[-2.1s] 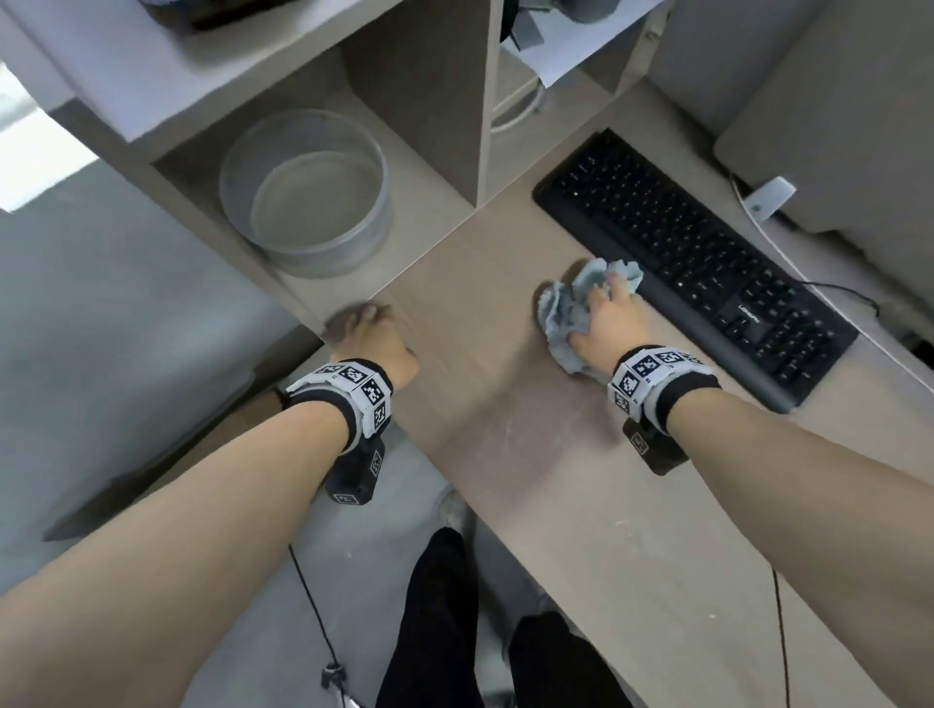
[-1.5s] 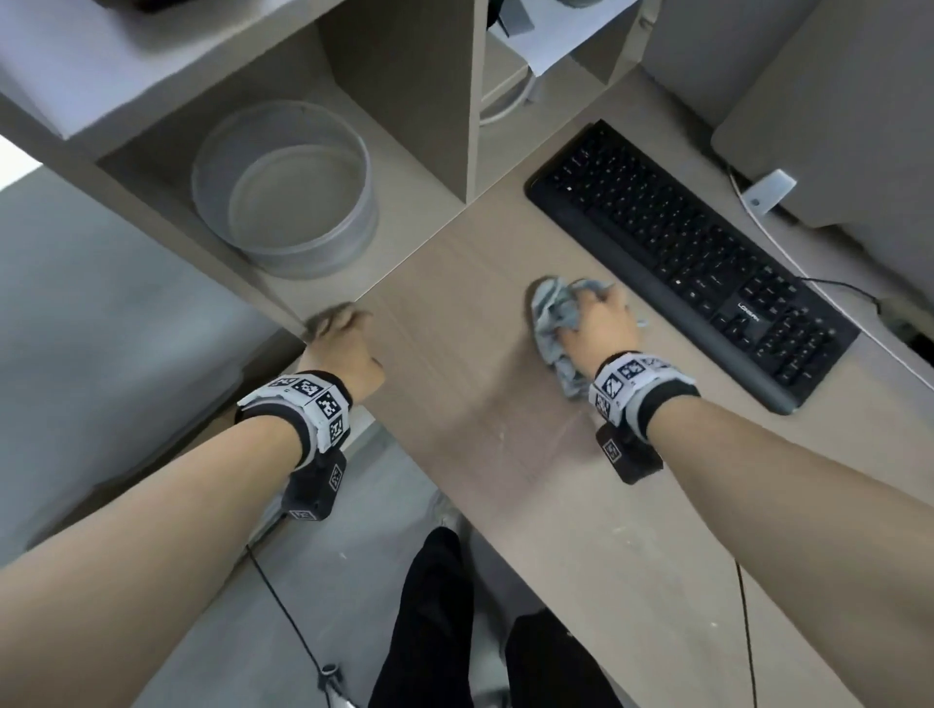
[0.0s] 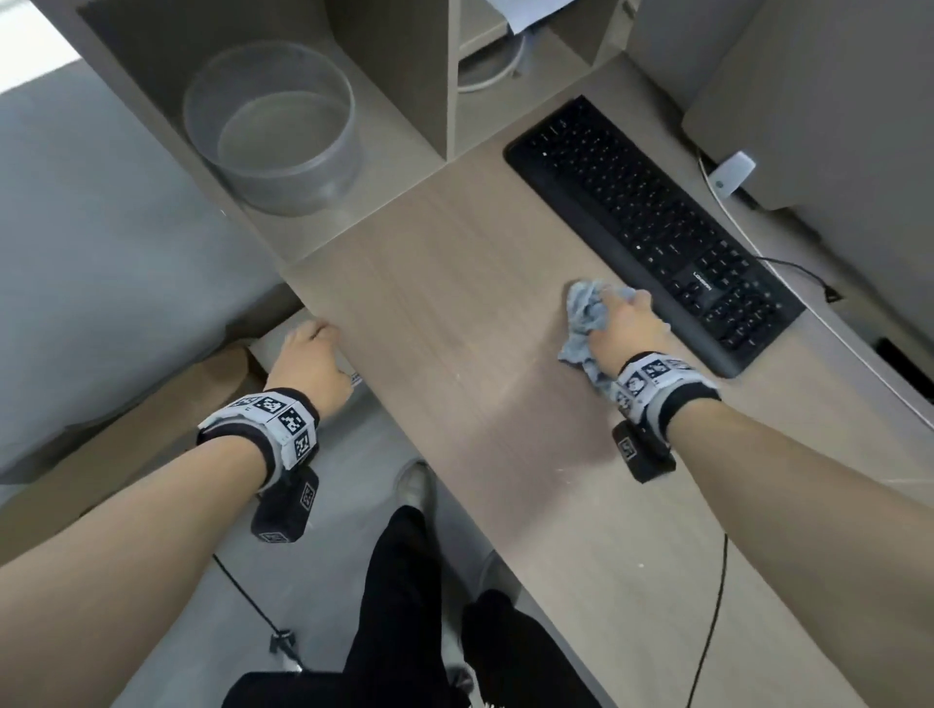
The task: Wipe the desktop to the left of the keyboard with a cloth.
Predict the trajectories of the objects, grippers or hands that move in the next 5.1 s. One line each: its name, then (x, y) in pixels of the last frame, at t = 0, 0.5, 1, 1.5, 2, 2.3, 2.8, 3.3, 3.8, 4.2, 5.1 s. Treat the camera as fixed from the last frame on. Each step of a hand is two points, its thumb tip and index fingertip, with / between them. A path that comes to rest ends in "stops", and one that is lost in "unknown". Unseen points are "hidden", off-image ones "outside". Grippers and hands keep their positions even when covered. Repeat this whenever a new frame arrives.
light blue cloth: (594, 327) (529, 342) (432, 375) (478, 323) (432, 257) (447, 340) (613, 410) (610, 435) (560, 418) (520, 367) (782, 452)
left hand: (331, 374)/(337, 335) (327, 384)/(346, 342) (318, 378)/(342, 344) (322, 335)/(340, 309) (329, 324)/(338, 280) (340, 348)/(340, 293) (395, 443)/(410, 407) (389, 456)/(413, 409) (390, 429)/(411, 400) (410, 362)/(431, 313) (583, 378)/(605, 344)
right hand: (611, 332)/(603, 302) (544, 339)/(537, 307) (449, 373)/(437, 344) (499, 326)/(492, 287) (415, 311)/(401, 263) (465, 364)/(443, 326) (649, 423)/(641, 377) (652, 433)/(645, 405) (596, 419)/(590, 380) (513, 425)/(510, 361) (750, 463)/(771, 457)

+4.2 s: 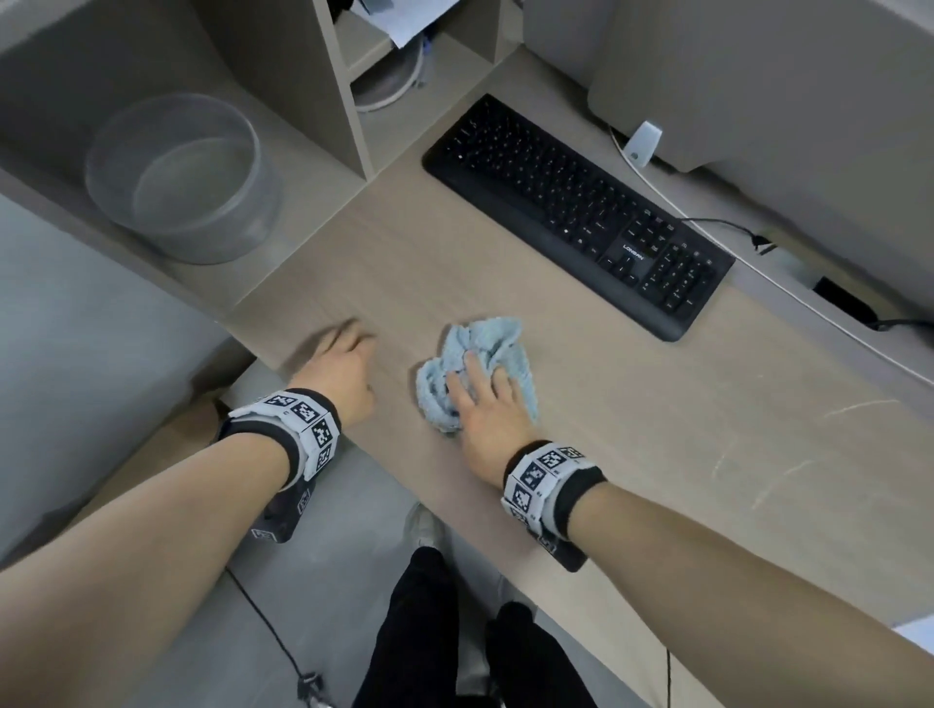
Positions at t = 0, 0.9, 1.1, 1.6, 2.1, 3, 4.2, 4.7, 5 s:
light blue cloth: (471, 368) (735, 401) (680, 408) (732, 376) (753, 360) (844, 450) (575, 447) (540, 503) (606, 560)
left hand: (359, 384)/(373, 332) (532, 367)/(550, 329) (573, 372)/(587, 328) (592, 340)/(589, 335) (592, 340)/(590, 336) (593, 367)/(600, 333) (524, 376)/(546, 357) (508, 386)/(535, 366) (471, 389)/(512, 369)
right hand: (474, 425)/(460, 364) (707, 417)/(728, 408) (671, 443)/(681, 404) (730, 392)/(732, 369) (752, 362)/(755, 343) (826, 473)/(840, 453) (560, 472)/(580, 441) (530, 531)/(549, 497) (598, 573)/(628, 566)

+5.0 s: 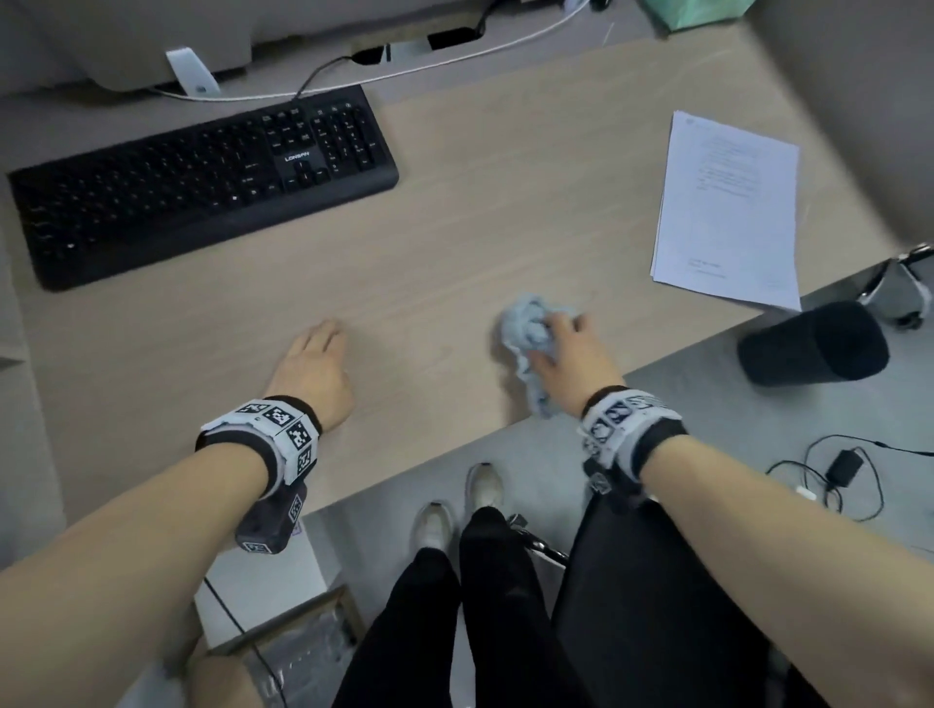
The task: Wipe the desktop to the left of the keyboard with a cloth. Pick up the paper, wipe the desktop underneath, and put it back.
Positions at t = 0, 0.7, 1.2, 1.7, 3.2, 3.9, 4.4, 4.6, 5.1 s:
light blue cloth: (531, 342) (452, 362) (574, 343) (480, 331) (812, 237) (657, 209) (563, 225) (639, 195) (676, 165)
stack of printed white paper: (730, 209) (730, 209) (730, 209) (730, 209) (725, 205) (508, 158) (463, 164) (469, 155) (469, 155)
left hand: (335, 373)/(340, 327) (327, 386)/(344, 329) (325, 379)/(345, 328) (335, 370)/(342, 334) (685, 208)/(667, 218) (478, 162)/(460, 159) (440, 172)/(398, 150) (479, 174)/(460, 149) (548, 179)/(544, 154)
right hand: (537, 353)/(544, 328) (467, 378)/(472, 345) (578, 347)/(592, 328) (481, 336)/(488, 311) (815, 218)/(812, 229) (662, 185)/(665, 195) (570, 259)/(563, 224) (630, 227)/(636, 199) (658, 203)/(673, 160)

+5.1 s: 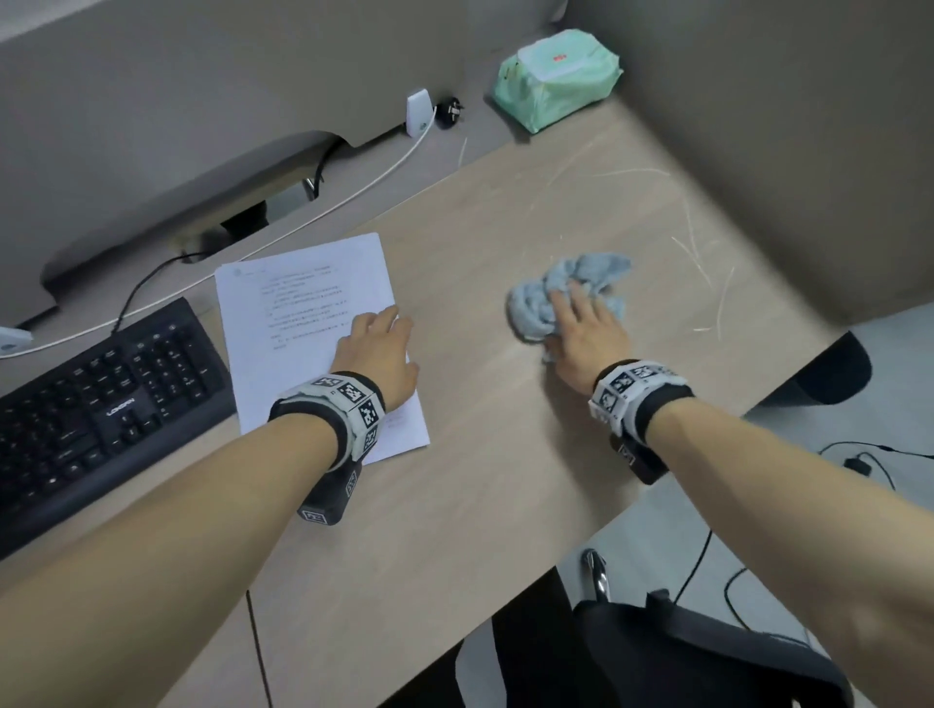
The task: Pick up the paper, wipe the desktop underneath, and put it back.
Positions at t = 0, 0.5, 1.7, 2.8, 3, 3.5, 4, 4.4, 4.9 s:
light blue cloth: (559, 296) (578, 214) (442, 186) (511, 212) (591, 169) (638, 174) (646, 217) (565, 263) (497, 290)
left hand: (410, 362)/(405, 326) (420, 322)/(422, 291) (409, 327)/(424, 283) (420, 308)/(425, 275) (442, 284)/(444, 246) (464, 287)/(455, 246) (460, 298)/(454, 250) (447, 282)/(454, 243) (441, 316)/(447, 281)
right hand: (548, 342)/(556, 289) (572, 267)/(572, 213) (453, 221)/(446, 182) (512, 243)/(501, 207) (587, 200)/(584, 163) (624, 200)/(632, 162) (630, 241)/(644, 201) (565, 294)/(564, 243) (493, 337)/(493, 290)

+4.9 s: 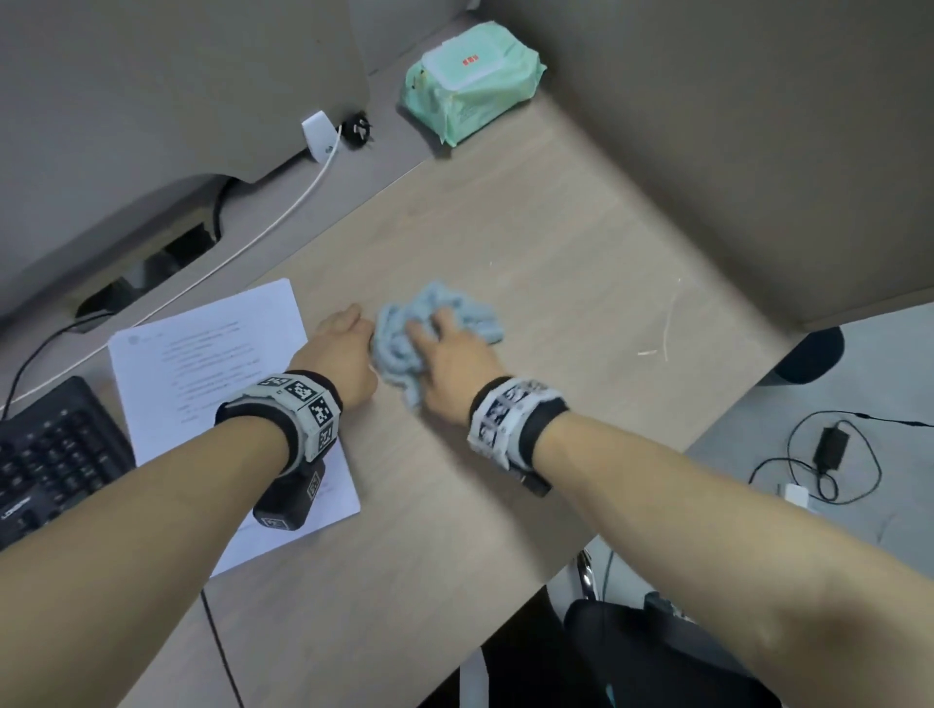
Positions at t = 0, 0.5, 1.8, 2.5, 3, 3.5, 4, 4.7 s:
light blue cloth: (423, 333) (539, 275) (736, 326) (720, 343) (740, 364) (565, 296) (688, 249) (597, 383)
left hand: (363, 368)/(370, 324) (360, 373)/(368, 326) (485, 346)/(484, 318) (481, 352)/(487, 314) (480, 351)/(487, 305) (479, 348)/(488, 303) (472, 342)/(485, 300) (376, 372)/(389, 344)
right hand: (422, 385)/(419, 331) (533, 306)/(535, 267) (728, 367)/(746, 319) (722, 379)/(742, 338) (741, 388)/(763, 366) (575, 323)/(569, 289) (690, 290)/(702, 255) (604, 415)/(619, 383)

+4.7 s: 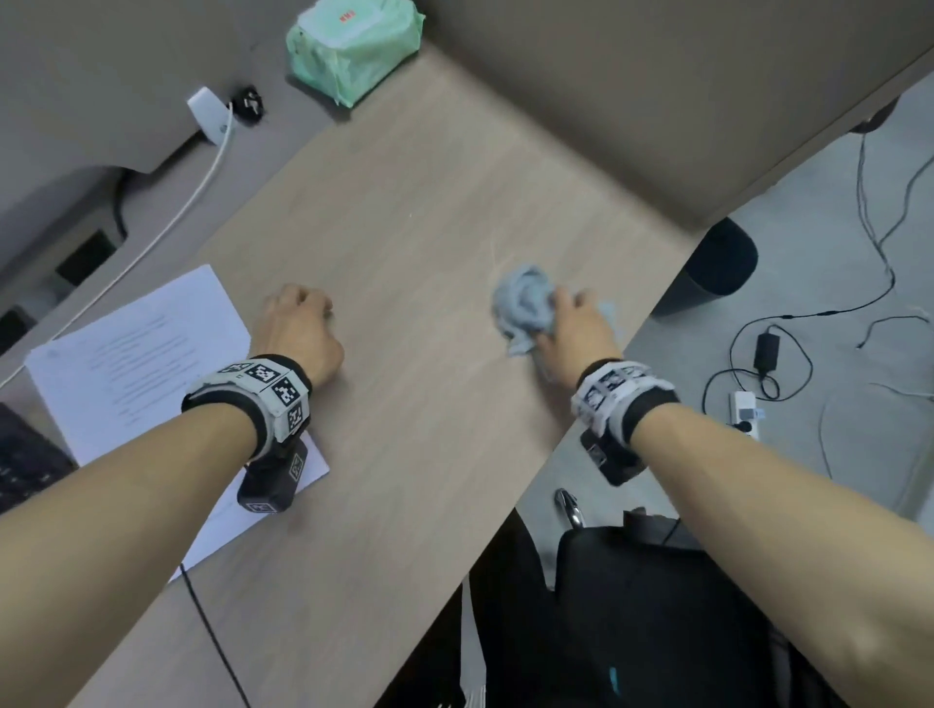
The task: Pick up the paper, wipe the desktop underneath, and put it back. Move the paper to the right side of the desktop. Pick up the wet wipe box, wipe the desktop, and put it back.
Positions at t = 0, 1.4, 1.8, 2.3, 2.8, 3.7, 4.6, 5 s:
light blue cloth: (531, 308) (359, 429) (359, 429) (359, 429) (359, 429) (359, 429) (359, 429) (365, 404)
stack of printed white paper: (168, 409) (190, 417) (122, 406) (241, 291) (490, 194) (522, 189) (544, 179) (544, 179)
left hand: (316, 335)/(325, 308) (101, 495)/(111, 513) (23, 473)/(47, 454) (157, 252)/(187, 220) (425, 248)/(436, 243) (494, 217)/(495, 220) (279, 322)/(297, 321) (343, 385)/(326, 376)
right hand: (544, 336)/(552, 305) (241, 397)/(251, 393) (229, 389)/(246, 390) (327, 248)/(343, 284) (575, 143)/(574, 139) (574, 136)/(571, 104) (399, 287)/(394, 266) (387, 380)/(358, 357)

